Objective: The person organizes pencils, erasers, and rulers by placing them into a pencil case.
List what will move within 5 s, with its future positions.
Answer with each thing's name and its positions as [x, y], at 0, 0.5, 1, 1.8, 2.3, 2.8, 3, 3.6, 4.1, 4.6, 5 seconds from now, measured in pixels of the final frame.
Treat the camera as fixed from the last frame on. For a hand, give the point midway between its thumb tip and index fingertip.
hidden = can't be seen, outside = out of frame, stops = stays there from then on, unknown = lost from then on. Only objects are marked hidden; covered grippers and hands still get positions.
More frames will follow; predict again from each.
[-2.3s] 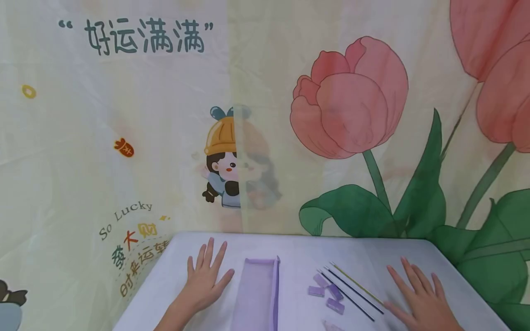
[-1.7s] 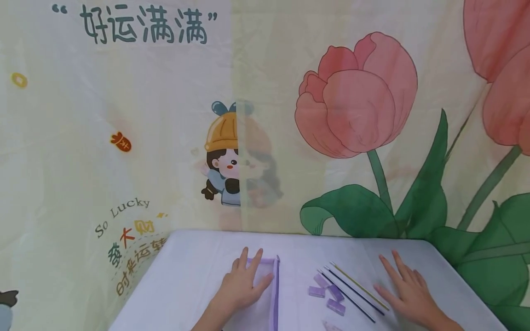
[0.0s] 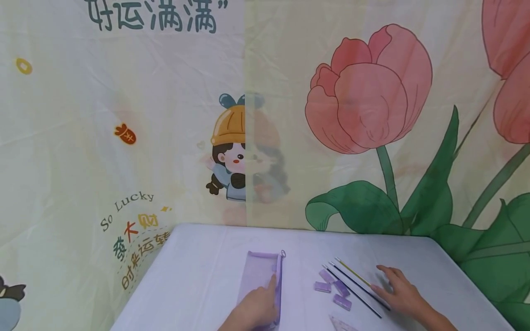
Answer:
yellow pencil: [364, 280] [364, 280] [364, 280] [365, 279] [363, 278] [365, 275] [369, 272] [359, 265] [333, 264] [315, 267] [304, 276]
left hand: [272, 294] [269, 287] [267, 285] [267, 286] [267, 285] stops
right hand: [372, 277] [372, 278] [371, 290] [371, 291] [370, 289] [373, 287] [374, 284] [361, 277] [336, 277] [317, 280] [304, 289]

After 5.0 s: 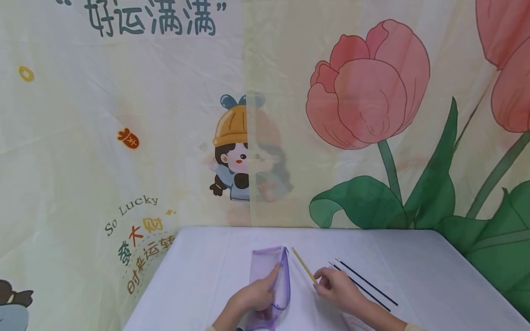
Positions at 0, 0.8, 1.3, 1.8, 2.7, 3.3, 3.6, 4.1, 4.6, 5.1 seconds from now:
yellow pencil: [311, 274] [285, 280] [278, 283] hidden hidden hidden hidden hidden hidden hidden
right hand: [312, 286] [288, 289] [278, 290] [275, 289] [281, 284] [284, 292] [286, 294] [289, 292] [298, 285] [320, 276]

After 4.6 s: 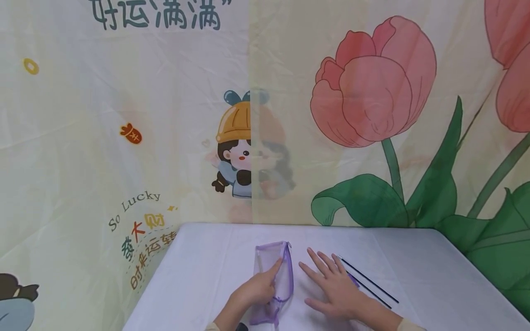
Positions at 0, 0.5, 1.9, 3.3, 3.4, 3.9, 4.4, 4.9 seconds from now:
right hand: [301, 282] [322, 273] [364, 267] [368, 286] [370, 287] [373, 287] [375, 283] [368, 276]

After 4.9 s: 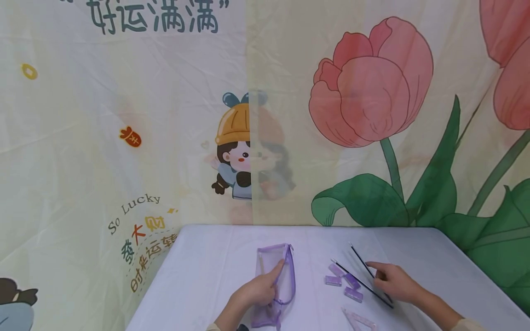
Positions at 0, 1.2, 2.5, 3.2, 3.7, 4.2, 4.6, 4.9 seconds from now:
dark blue pencil: [371, 274] [325, 276] [291, 272] [283, 278] [279, 280] stops
right hand: [369, 275] [322, 278] [290, 274] [280, 279] [279, 287] stops

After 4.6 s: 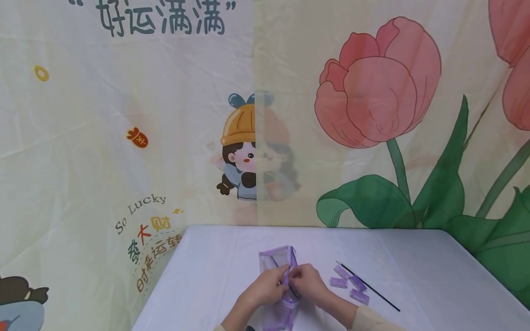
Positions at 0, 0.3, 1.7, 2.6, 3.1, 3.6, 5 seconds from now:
dark blue pencil: [284, 279] [283, 279] [273, 280] stops
right hand: [288, 284] [287, 286] [294, 282] [310, 275] [331, 271] [349, 271] [370, 286]

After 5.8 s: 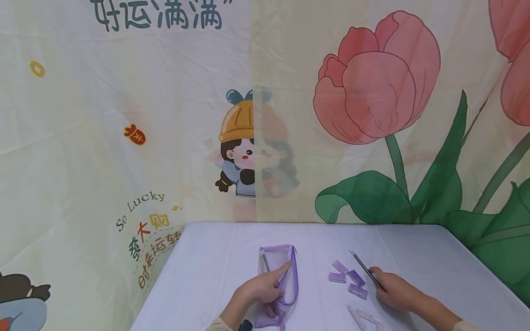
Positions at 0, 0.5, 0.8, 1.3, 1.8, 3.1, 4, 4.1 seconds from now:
dark green pencil: [373, 278] [373, 277] [371, 270] [354, 267] [335, 270] [296, 275] [286, 277] [286, 276]
right hand: [372, 283] [372, 281] [368, 272] [352, 267] [333, 272] [293, 275] [284, 282] [284, 282]

